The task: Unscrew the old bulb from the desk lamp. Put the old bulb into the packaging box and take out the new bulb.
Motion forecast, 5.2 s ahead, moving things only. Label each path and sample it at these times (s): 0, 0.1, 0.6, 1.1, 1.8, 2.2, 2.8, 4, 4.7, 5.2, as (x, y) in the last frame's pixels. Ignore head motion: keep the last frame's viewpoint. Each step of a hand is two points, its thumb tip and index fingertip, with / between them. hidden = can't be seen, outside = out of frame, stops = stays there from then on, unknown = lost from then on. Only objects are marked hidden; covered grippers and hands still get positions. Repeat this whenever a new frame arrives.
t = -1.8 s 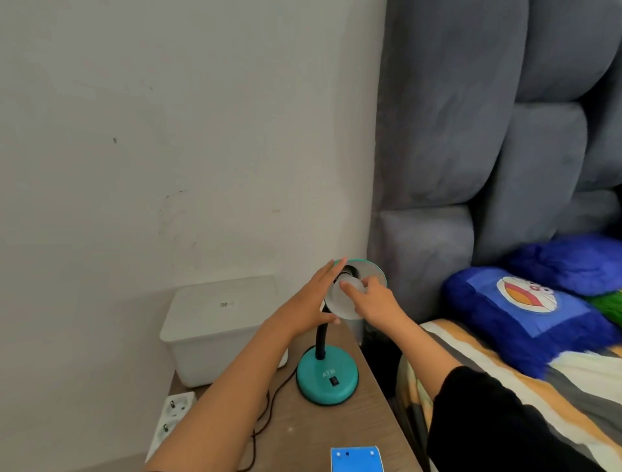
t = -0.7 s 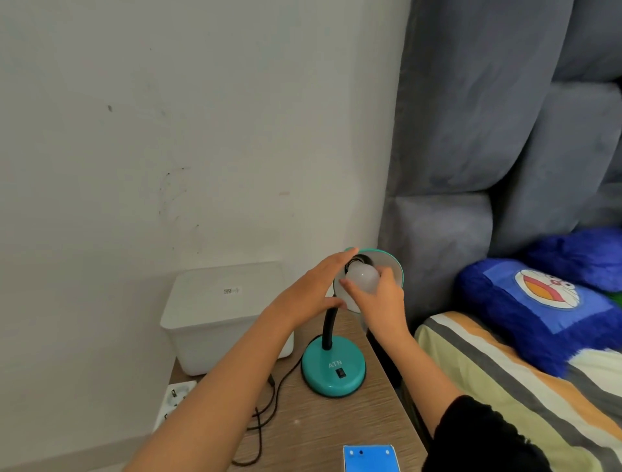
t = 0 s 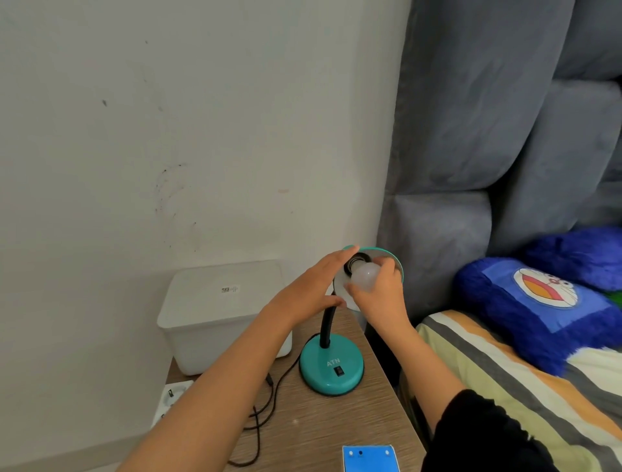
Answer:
small white light bulb: (364, 274) (366, 272) (366, 274) (362, 273) (361, 273) (357, 271) (358, 271) (399, 278) (427, 395) (391, 432)
blue and white bulb box: (369, 460) (369, 460) (369, 460) (369, 460) (369, 460) (369, 460) (369, 460) (369, 460) (369, 460) (355, 471)
left hand: (348, 302)/(356, 245) (348, 303)/(356, 245) (348, 303)/(355, 244) (347, 302)/(353, 244) (348, 299)/(353, 242) (346, 299)/(350, 244) (344, 298)/(351, 242) (351, 290)/(345, 245) (392, 460)/(368, 394) outside/(349, 423)
right hand: (346, 278)/(374, 256) (348, 278)/(376, 254) (351, 269)/(368, 254) (344, 272)/(368, 251) (351, 282)/(364, 250) (341, 277)/(363, 252) (345, 267)/(363, 254) (380, 282)/(385, 250) (399, 388)/(410, 356) (374, 434)/(386, 405)

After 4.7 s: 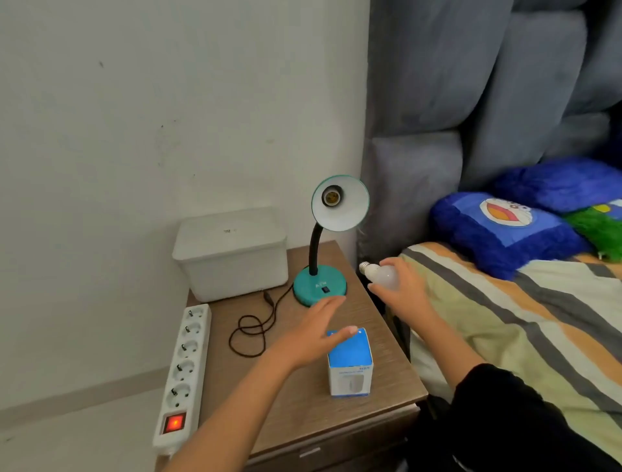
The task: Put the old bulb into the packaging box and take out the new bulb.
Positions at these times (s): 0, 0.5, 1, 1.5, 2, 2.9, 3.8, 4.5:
small white light bulb: (381, 275) (363, 317) (350, 321) stops
large white light bulb: hidden hidden hidden hidden hidden (327, 333) (333, 322) (358, 329)
blue and white bulb box: (350, 362) (340, 357) (336, 349) (333, 344) stops
left hand: (358, 327)/(345, 292) (344, 369)/(331, 317) (340, 362)/(328, 314) (337, 360)/(326, 308) (337, 362)/(326, 308) (336, 361)/(308, 294) stops
right hand: (368, 286)/(378, 264) (354, 328)/(365, 309) (353, 306)/(362, 290) (336, 338)/(328, 309) (335, 342)/(328, 317) (342, 283)/(341, 270) (326, 333)/(326, 305) (346, 343)/(352, 327)

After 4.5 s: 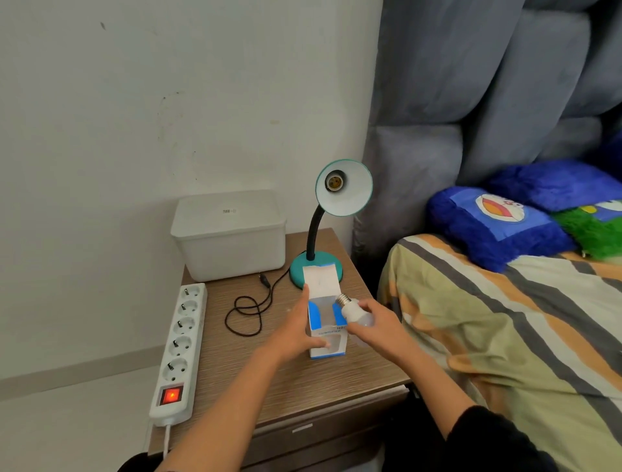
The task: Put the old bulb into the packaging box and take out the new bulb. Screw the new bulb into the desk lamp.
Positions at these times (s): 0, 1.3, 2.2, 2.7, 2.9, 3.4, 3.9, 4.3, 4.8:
large white light bulb: (356, 312) (353, 304) (355, 307) (370, 285) (367, 240) (348, 192) (339, 190) stops
left hand: (332, 345)/(306, 282) (334, 329)/(313, 298) (323, 323)/(310, 300) (321, 293)/(313, 265) (326, 235)/(313, 202) (335, 217)/(329, 156) (335, 211)/(335, 159) stops
right hand: (344, 325)/(350, 310) (332, 312)/(347, 302) (335, 316)/(348, 306) (352, 276)/(360, 273) (353, 232)/(360, 226) (338, 191)/(344, 180) (337, 190)/(342, 190) (328, 195)/(345, 178) (330, 193)/(343, 177)

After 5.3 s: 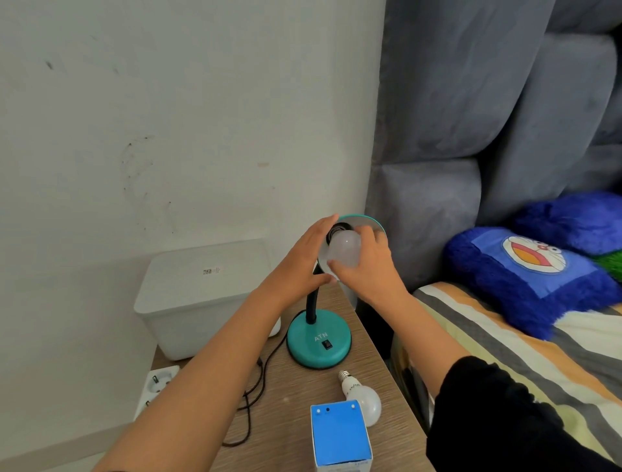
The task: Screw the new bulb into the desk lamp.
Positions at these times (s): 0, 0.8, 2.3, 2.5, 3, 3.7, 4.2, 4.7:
right hand: (330, 257)/(353, 226) (329, 256)/(357, 232) (331, 248)/(357, 238) (330, 250)/(359, 238) (329, 252)/(357, 232) (329, 247)/(360, 226) (327, 248)/(358, 228) (328, 243)/(351, 229)

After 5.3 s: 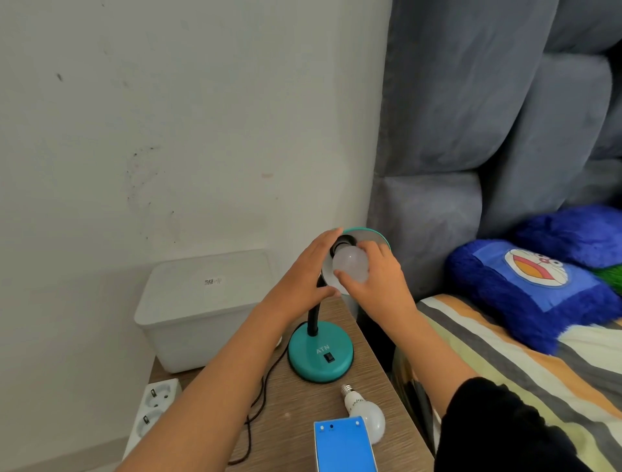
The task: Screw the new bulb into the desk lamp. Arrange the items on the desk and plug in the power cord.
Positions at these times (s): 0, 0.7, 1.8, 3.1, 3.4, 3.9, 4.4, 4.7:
white storage bin lid: (209, 284) hidden (208, 283) outside outside outside outside outside
left hand: (344, 291)/(339, 227) (333, 280)/(327, 221) (173, 299)/(159, 287) outside outside outside outside outside
right hand: (336, 267)/(357, 238) (342, 259)/(351, 233) (257, 279)/(261, 277) outside outside outside outside outside

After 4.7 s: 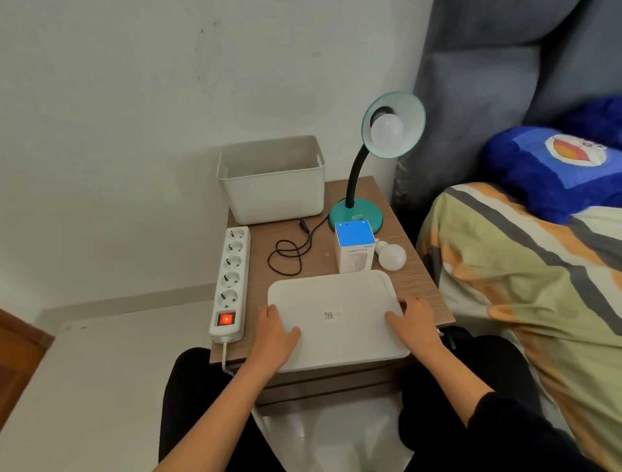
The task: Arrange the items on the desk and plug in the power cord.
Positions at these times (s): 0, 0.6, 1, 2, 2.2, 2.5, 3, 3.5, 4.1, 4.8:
small white light bulb: (390, 255) (381, 251) (393, 241) (292, 146) (292, 161) (293, 169) (299, 166) stops
left hand: (296, 324)/(278, 304) (308, 272)/(294, 275) (301, 264)/(290, 272) (257, 158)/(248, 158) (263, 164)/(255, 166) (270, 172)/(263, 174) (264, 160)/(253, 163) (288, 293)/(279, 282) (288, 324)/(260, 303) (291, 329)/(267, 301)
right hand: (388, 311)/(395, 300) (373, 255)/(388, 243) (386, 244)/(402, 232) (284, 152)/(293, 137) (288, 161)/(294, 156) (288, 167)/(298, 164) (311, 153)/(317, 155) (379, 255)/(387, 262) (385, 312)/(395, 289) (394, 316)/(407, 293)

